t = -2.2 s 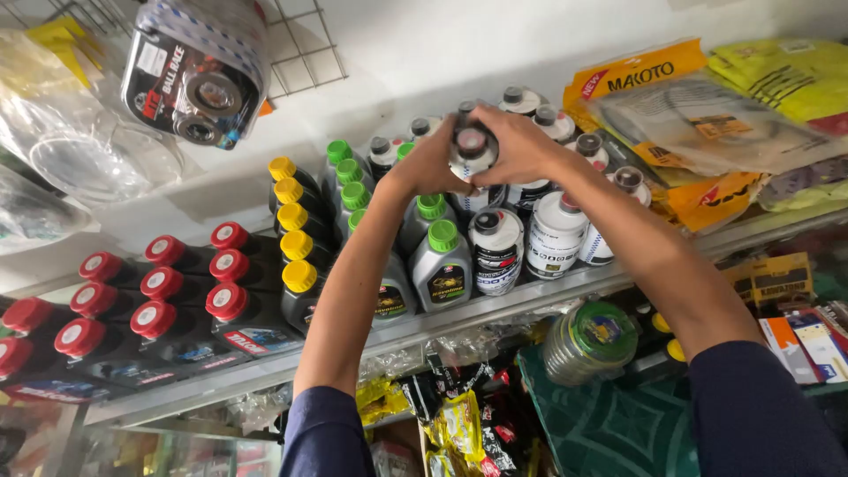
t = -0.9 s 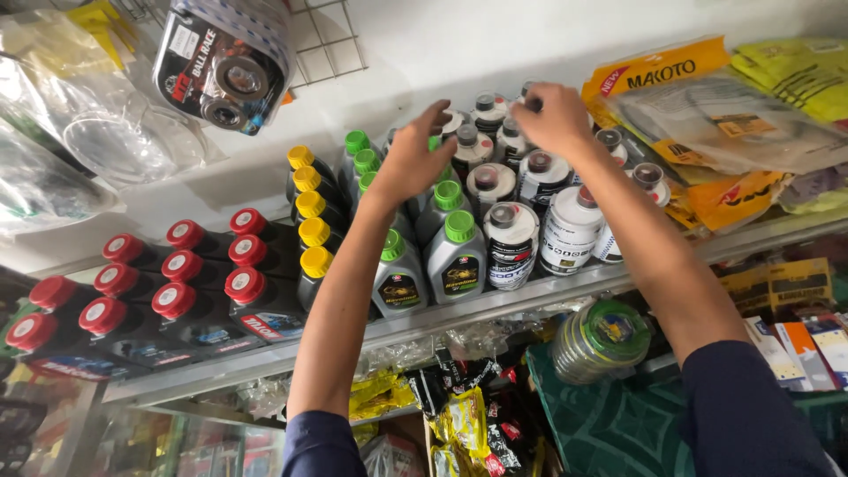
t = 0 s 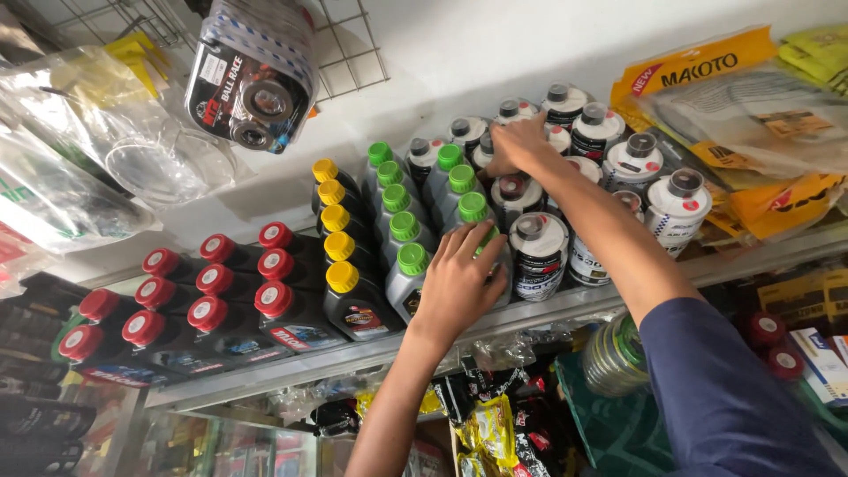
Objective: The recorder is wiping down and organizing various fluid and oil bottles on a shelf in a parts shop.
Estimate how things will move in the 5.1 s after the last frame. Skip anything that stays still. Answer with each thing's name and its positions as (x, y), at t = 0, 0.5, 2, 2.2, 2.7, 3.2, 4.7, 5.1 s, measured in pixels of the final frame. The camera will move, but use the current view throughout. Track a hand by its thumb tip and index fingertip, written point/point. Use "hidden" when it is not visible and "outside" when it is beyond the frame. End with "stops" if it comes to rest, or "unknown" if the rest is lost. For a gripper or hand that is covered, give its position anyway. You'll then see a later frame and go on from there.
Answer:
white scooter oil can with grey cap: (488, 158) (488, 148) (589, 426) (565, 419) (570, 435) (570, 414) (622, 441) (618, 431)
small grey wiping cloth: hidden hidden (648, 376) (650, 421) (646, 415) (592, 388) outside (635, 475)
left hand: (499, 270)/(499, 237) (498, 269)/(498, 237) (570, 441)/(573, 377) (550, 447)/(556, 388) (555, 455)/(564, 408) (541, 405)/(560, 398) (593, 455)/(590, 384) (612, 458)/(589, 379)
right hand: (484, 182)/(504, 135) (483, 156)/(497, 108) (612, 388)/(620, 337) (676, 411)/(647, 383) (677, 466)/(684, 393) (550, 455)/(574, 399) outside/(658, 444) outside/(680, 414)

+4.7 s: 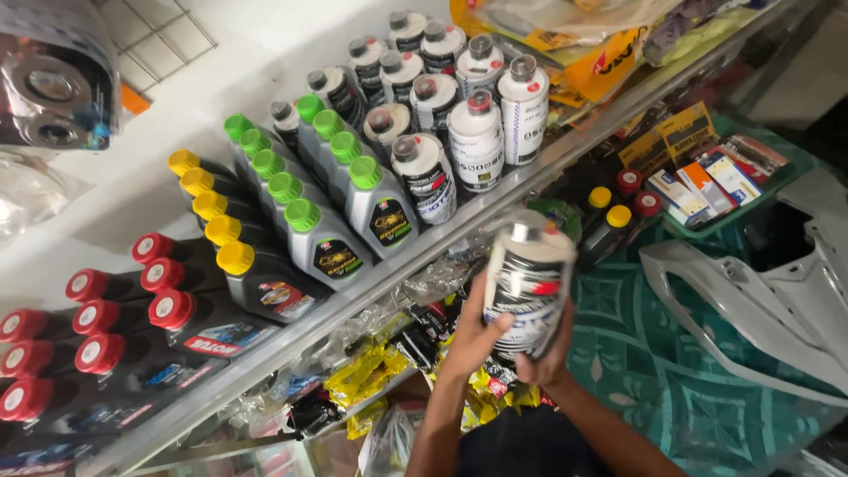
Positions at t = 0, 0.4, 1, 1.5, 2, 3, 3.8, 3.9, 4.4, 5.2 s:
white scooter oil can with grey cap: (526, 289) (509, 272) (496, 297) (479, 300) (461, 289) (490, 280) (469, 291) (479, 299) (469, 286) (473, 291)
small grey wiping cloth: (541, 347) (541, 308) hidden hidden hidden hidden hidden hidden hidden (520, 322)
left hand: (513, 316)/(497, 264) (524, 307)/(492, 257) (478, 310)/(478, 288) (449, 306)/(480, 294) (427, 298)/(461, 277) (485, 297)/(467, 264) (464, 306)/(449, 276) (477, 306)/(454, 275) (466, 303)/(447, 274) (445, 305)/(455, 277)
right hand: (516, 355)/(561, 289) (525, 326)/(560, 247) (521, 293)/(524, 235) (504, 327)/(510, 266) (487, 337)/(492, 275) (491, 353)/(534, 282) (488, 323)/(492, 264) (474, 301)/(479, 236) (474, 331)/(477, 257) (511, 336)/(515, 275)

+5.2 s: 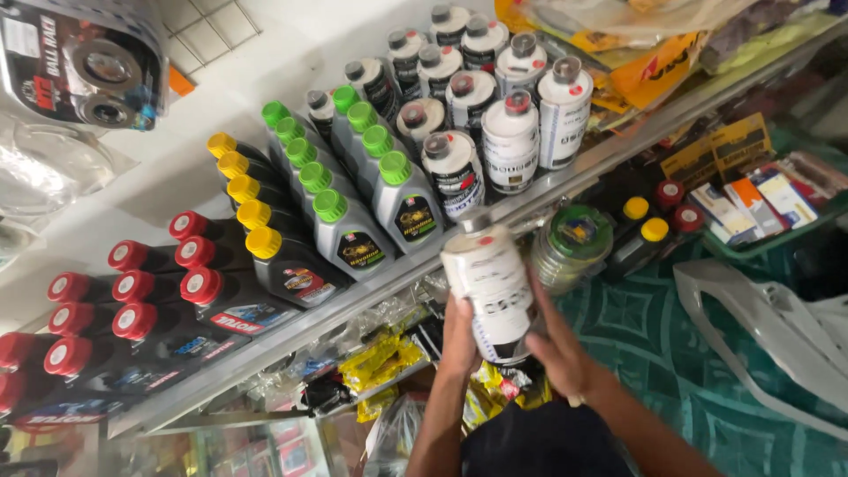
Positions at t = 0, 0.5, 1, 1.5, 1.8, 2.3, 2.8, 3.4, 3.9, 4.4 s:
white scooter oil can with grey cap: (490, 289) (477, 287) (463, 295) (487, 281) (495, 290) (483, 309) (472, 299) (513, 315) (486, 295) (475, 301)
small grey wiping cloth: (537, 325) (521, 341) (505, 358) (520, 312) (532, 279) (532, 307) (531, 328) (551, 297) (568, 270) (472, 254)
left hand: (461, 301)/(473, 273) (467, 308)/(461, 273) (445, 309)/(459, 275) (514, 322)/(458, 253) (512, 319)/(472, 258) (466, 329)/(485, 285) (476, 331)/(458, 275) (518, 360)/(490, 279) (516, 328)/(456, 273) (511, 316)/(457, 279)
right hand: (526, 338)/(535, 276) (506, 359)/(502, 312) (489, 374)/(499, 313) (492, 343)/(543, 297) (518, 288)/(526, 220) (516, 344)/(516, 276) (518, 343)/(511, 295) (539, 319)/(506, 309) (563, 294)/(562, 276) (455, 317)/(477, 253)

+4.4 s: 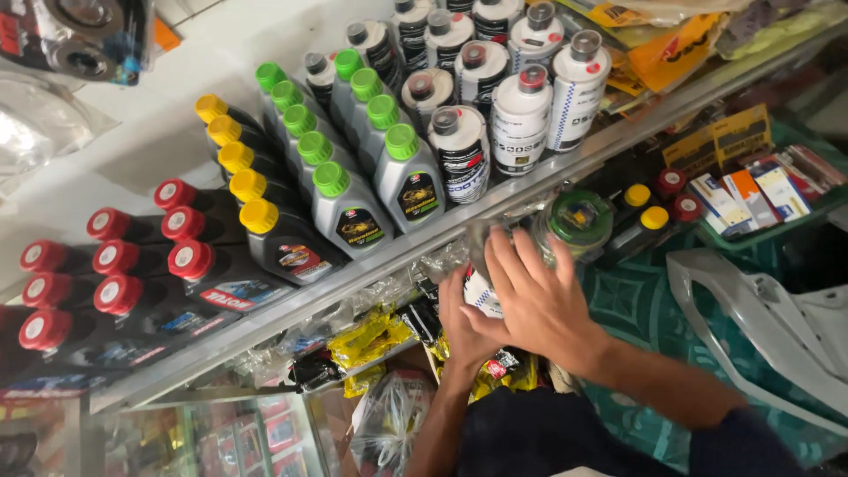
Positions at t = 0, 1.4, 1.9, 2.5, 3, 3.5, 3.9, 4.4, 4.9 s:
white scooter oil can with grey cap: (485, 289) (493, 302) (504, 337) (463, 291) (469, 294) (538, 288) (584, 255) outside (397, 10)
small grey wiping cloth: (488, 241) (535, 237) (501, 304) (502, 331) (541, 323) (592, 295) hidden hidden hidden
left hand: (518, 307)/(465, 266) (514, 338)/(477, 273) (510, 359)/(496, 298) (484, 319)/(442, 271) (479, 321)/(459, 270) (563, 330)/(505, 261) (591, 301)/(541, 222) (464, 21)/outside (412, 37)/outside
right hand: (466, 304)/(493, 240) (551, 273)/(554, 249) (509, 310)/(499, 289) (499, 335)/(494, 301) (561, 318)/(547, 309) (563, 327)/(575, 237) (583, 301)/(597, 202) (442, 2)/outside (388, 16)/outside

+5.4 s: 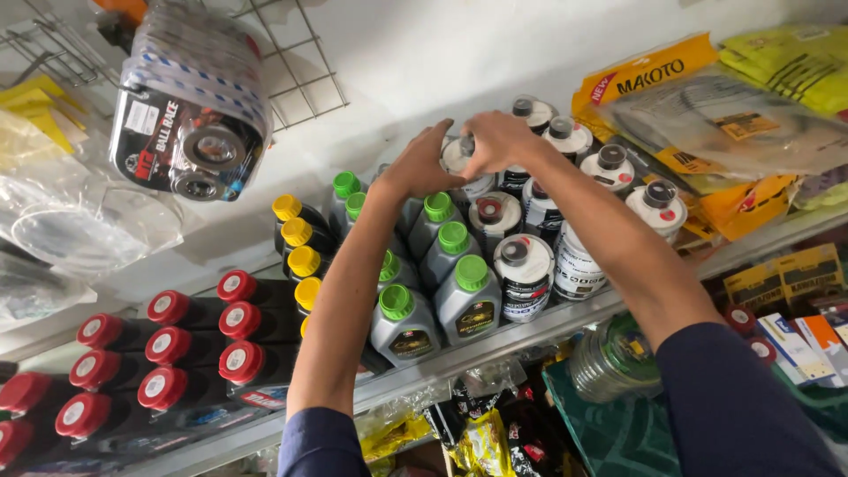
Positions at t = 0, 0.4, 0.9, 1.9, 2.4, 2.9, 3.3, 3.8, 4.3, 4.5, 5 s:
white scooter oil can with grey cap: (441, 155) (441, 155) (441, 155) (429, 155) (424, 124) (515, 84) (679, 382) (569, 429) (528, 444) (500, 460) (486, 458)
small grey wiping cloth: hidden hidden hidden hidden hidden hidden hidden (661, 397) (622, 389) (613, 390) (615, 437)
left hand: (465, 185)/(447, 118) (452, 178)/(435, 124) (426, 186)/(417, 140) (451, 443)/(451, 412) (436, 431)/(429, 404) unknown
right hand: (468, 177)/(467, 136) (463, 187)/(479, 164) (453, 148)/(462, 132) (423, 173)/(419, 141) (420, 138)/(409, 91) (515, 96)/(542, 36) (700, 417)/(696, 321) (675, 387)/(646, 366) (640, 395)/(627, 384) (641, 397)/(637, 381) (651, 448)/(639, 420)

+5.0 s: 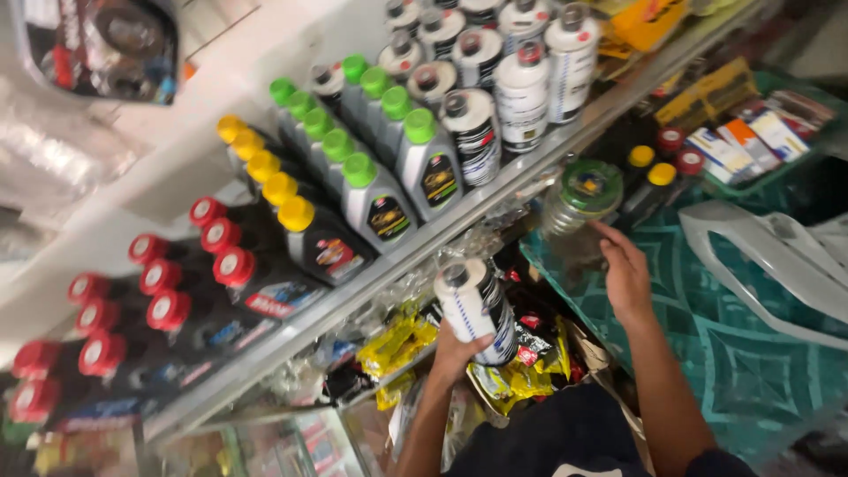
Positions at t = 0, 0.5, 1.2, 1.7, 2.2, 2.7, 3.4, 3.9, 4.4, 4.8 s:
white scooter oil can with grey cap: (476, 311) (503, 289) (522, 295) (505, 268) (499, 269) (510, 272) (533, 252) (551, 260) (538, 269) (530, 264)
small grey wiping cloth: (575, 248) (516, 270) (568, 288) (552, 290) (541, 295) (547, 293) (570, 273) (578, 226) (575, 240) (586, 300)
left hand: (491, 338)/(474, 303) (522, 314)/(504, 285) (531, 311)/(515, 283) (510, 283)/(503, 264) (498, 293)/(498, 276) (496, 294)/(503, 271) (525, 266)/(505, 243) (562, 279)/(522, 242) (519, 279)/(512, 254) (502, 282)/(519, 262)
right hand: (604, 243)/(591, 227) (529, 297)/(527, 253) (575, 283)/(622, 273) (551, 307)/(557, 251) (540, 316)/(540, 266) (545, 315)/(556, 257) (544, 307)/(553, 258) (567, 237)/(553, 207) (561, 266)/(543, 249) (556, 325)/(555, 277)

